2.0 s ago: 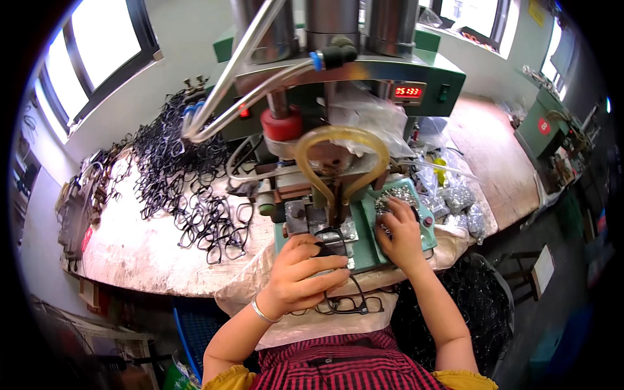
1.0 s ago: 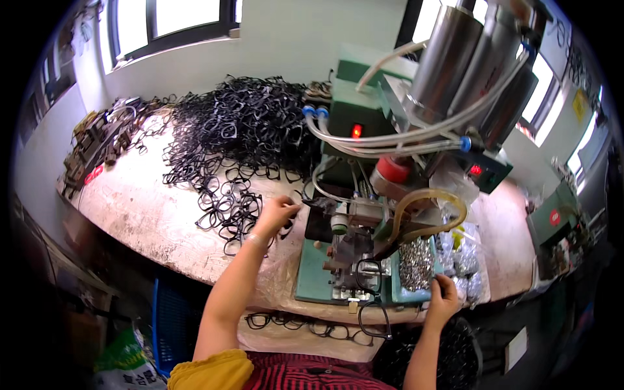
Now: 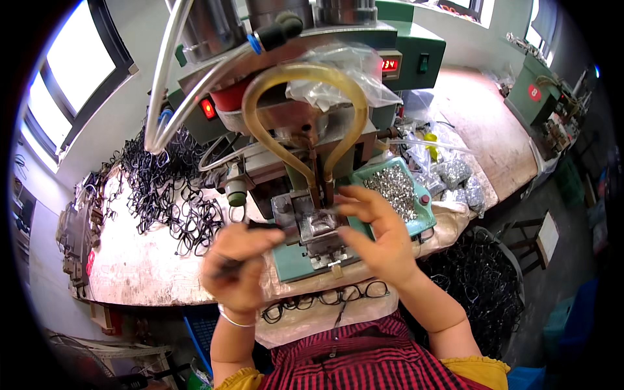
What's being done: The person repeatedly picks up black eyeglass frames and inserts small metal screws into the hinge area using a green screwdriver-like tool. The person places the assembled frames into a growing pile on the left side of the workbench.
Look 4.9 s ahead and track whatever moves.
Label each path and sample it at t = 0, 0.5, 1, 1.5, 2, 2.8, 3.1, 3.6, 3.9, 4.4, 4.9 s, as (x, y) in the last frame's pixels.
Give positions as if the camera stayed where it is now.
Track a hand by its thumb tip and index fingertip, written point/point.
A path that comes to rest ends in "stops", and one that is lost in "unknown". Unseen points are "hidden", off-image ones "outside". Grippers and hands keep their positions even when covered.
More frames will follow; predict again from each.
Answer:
black eyeglass frame: (244, 249) (336, 263) (334, 265) (334, 265) (334, 265) hidden hidden hidden hidden hidden hidden
black eyeglass frame: hidden (227, 230) (227, 230) (224, 230) (214, 227) (333, 263) (332, 266) (332, 266) (332, 266) (332, 266) hidden
black eyeglass frame: hidden hidden hidden hidden hidden hidden (219, 245) (226, 240) (214, 230) (226, 231) (336, 263)
left hand: (261, 254)/(265, 247) (330, 273)/(338, 264) (192, 242)/(192, 237) (219, 223)/(216, 209) (212, 230)/(214, 221) (333, 272)/(341, 263) (250, 288)/(244, 283) (217, 236)/(223, 228) (216, 226)/(214, 217) (216, 237)/(218, 228) (329, 276)/(343, 265)
right hand: (344, 225)/(348, 192) (372, 186)/(374, 182) (402, 189)/(403, 185) (418, 222)/(419, 216) (337, 211)/(348, 182) (375, 198)/(375, 193) (407, 191)/(405, 186) (396, 198)/(396, 191) (410, 221)/(409, 213) (335, 211)/(346, 183) (388, 204)/(389, 192)

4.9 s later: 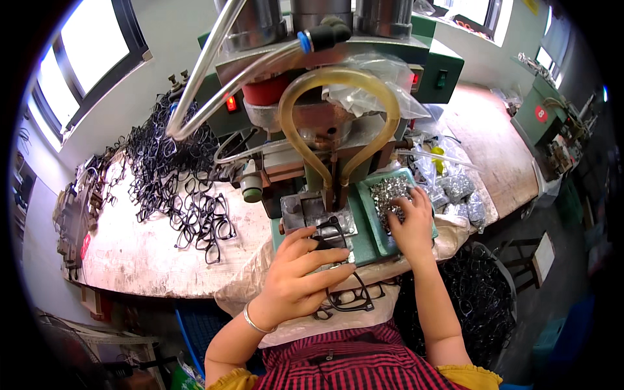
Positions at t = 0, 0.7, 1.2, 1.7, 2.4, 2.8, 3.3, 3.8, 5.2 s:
black eyeglass frame: hidden hidden hidden (214, 212) (338, 266) (339, 266) (334, 267) (334, 267) hidden
black eyeglass frame: hidden hidden (235, 235) (235, 235) (235, 235) (235, 235) (235, 235) (175, 220) (337, 268)
left hand: (333, 277)/(348, 267) (187, 260)/(180, 250) (228, 224)/(234, 211) (221, 220)/(222, 210) (339, 276)/(349, 266) (337, 287)/(342, 273) (218, 229)/(224, 214) (181, 219)/(180, 222) (279, 291)/(279, 281)
right hand: (392, 212)/(394, 201) (417, 204)/(414, 200) (426, 225)/(427, 219) (345, 211)/(353, 194) (390, 212)/(392, 202) (389, 201)/(389, 193) (386, 197)/(386, 191) (409, 234)/(409, 226) (414, 210)/(415, 208)

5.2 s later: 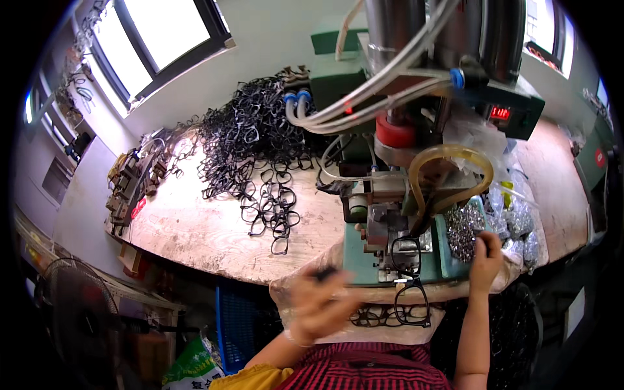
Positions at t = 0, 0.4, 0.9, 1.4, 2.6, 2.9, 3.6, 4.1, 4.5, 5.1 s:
black eyeglass frame: hidden (256, 214) (272, 222) (313, 215) (409, 281) (409, 281) (409, 281) hidden hidden hidden
black eyeglass frame: hidden hidden hidden hidden hidden (279, 197) (313, 244) (374, 262) (412, 278) (411, 279)
left hand: (347, 291)/(352, 282) (261, 228)/(262, 220) (262, 215)/(268, 216) (312, 224)/(313, 217) (256, 247)/(257, 240) (285, 208)/(287, 199) (306, 227)/(315, 235) (379, 290)/(387, 300) (418, 265)/(423, 275) (263, 247)/(261, 245)
right hand: (481, 240)/(481, 238) (455, 224)/(458, 218) (461, 259)/(465, 250) (422, 230)/(436, 208) (486, 239)/(487, 234) (459, 221)/(462, 216) (424, 227)/(436, 210) (420, 240)/(437, 209) (461, 233)/(464, 226) (481, 237)/(481, 233)

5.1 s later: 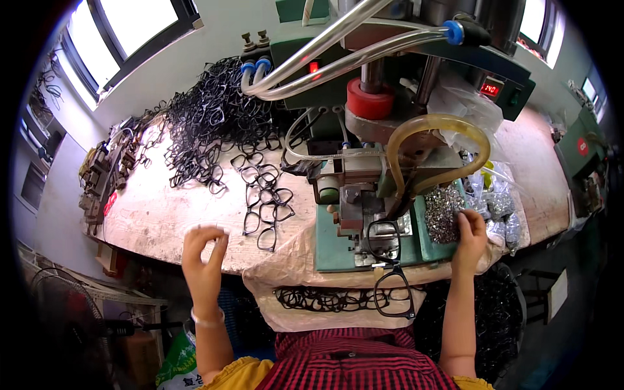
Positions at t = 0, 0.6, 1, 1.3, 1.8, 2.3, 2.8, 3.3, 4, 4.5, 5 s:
black eyeglass frame: (252, 210) (238, 221) (275, 217) (288, 235) (393, 265) (390, 267) (390, 267) (390, 267) hidden hidden hidden
black eyeglass frame: hidden hidden hidden hidden hidden hidden (259, 173) (282, 225) (380, 248) (383, 266) (383, 266)
black eyeglass frame: hidden hidden hidden hidden hidden hidden hidden hidden (280, 199) (280, 199) (263, 198)
left hand: (227, 239)/(225, 237) (233, 207)/(232, 209) (261, 216)/(267, 211) (259, 245)/(270, 224) (382, 281)/(398, 271) (261, 277)/(250, 262) (273, 183)/(265, 183) (277, 208)/(281, 211) (374, 281)/(390, 272) (361, 290)/(367, 279) (268, 205)/(267, 195)
right hand: (460, 216)/(460, 212) (465, 246)/(468, 239) (398, 208)/(412, 191) (394, 215)/(410, 184) (440, 222)/(444, 217) (466, 215)/(465, 206) (448, 222)/(451, 215) (412, 217)/(416, 205) (424, 217)/(428, 201) (454, 219)/(455, 215) (443, 206)/(443, 201)

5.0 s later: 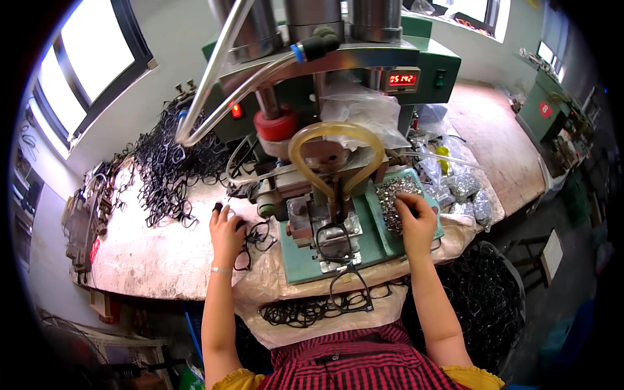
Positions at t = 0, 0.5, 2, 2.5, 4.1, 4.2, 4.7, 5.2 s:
black eyeglass frame: (234, 224) (208, 221) (340, 267) (356, 264) hidden hidden hidden hidden
black eyeglass frame: hidden hidden hidden (265, 223) (347, 266) (348, 267) (343, 272) (343, 272)
black eyeglass frame: hidden hidden hidden hidden (255, 241) (255, 241) (255, 241) (195, 211)
left hand: (240, 229)/(237, 221) (215, 221)/(213, 227) (327, 297)/(330, 274) (266, 334)/(253, 329) (347, 273)/(354, 266) (347, 272)/(354, 266) (200, 275)/(193, 264) (202, 217)/(201, 207)
right hand: (401, 203)/(401, 197) (403, 226)/(406, 221) (391, 207)/(390, 200) (398, 205)/(397, 200) (403, 213)/(406, 208) (400, 210)/(403, 206) (430, 207)/(428, 203) (429, 221)/(430, 216)

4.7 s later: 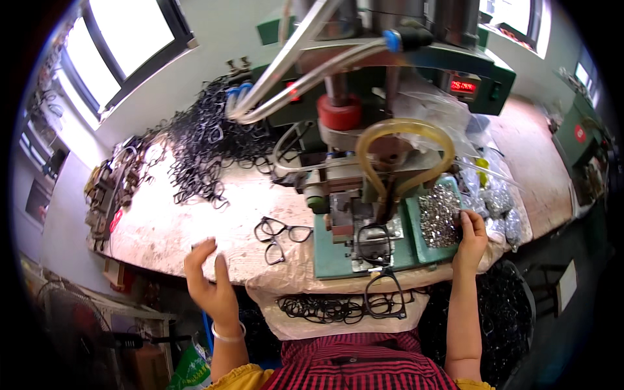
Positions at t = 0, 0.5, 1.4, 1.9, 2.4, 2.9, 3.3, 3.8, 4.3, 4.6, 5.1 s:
black eyeglass frame: (287, 230) (224, 194) (274, 237) (382, 264) (379, 270) (379, 270) (379, 270) (379, 270) hidden hidden hidden
black eyeglass frame: (270, 244) (270, 244) (270, 244) (270, 244) (270, 244) (266, 238) (228, 210) (235, 236) (376, 265) stops
left hand: (224, 260)/(218, 248) (231, 201)/(231, 191) (260, 242)/(265, 235) (381, 278)/(388, 269) (221, 271)/(208, 258) (270, 239)/(273, 224) (233, 209)/(228, 211) (235, 240)/(242, 227) (376, 279)/(388, 269) (365, 284)/(373, 276) (265, 195)/(260, 188)
right hand: (463, 215)/(461, 211) (461, 230)/(462, 225) (383, 216)/(393, 191) (439, 222)/(442, 216) (462, 216)/(461, 212) (436, 218)/(438, 211) (406, 224)/(409, 211) (383, 216)/(394, 189) (434, 223)/(437, 216) (428, 203)/(429, 196) (429, 199)/(430, 195)

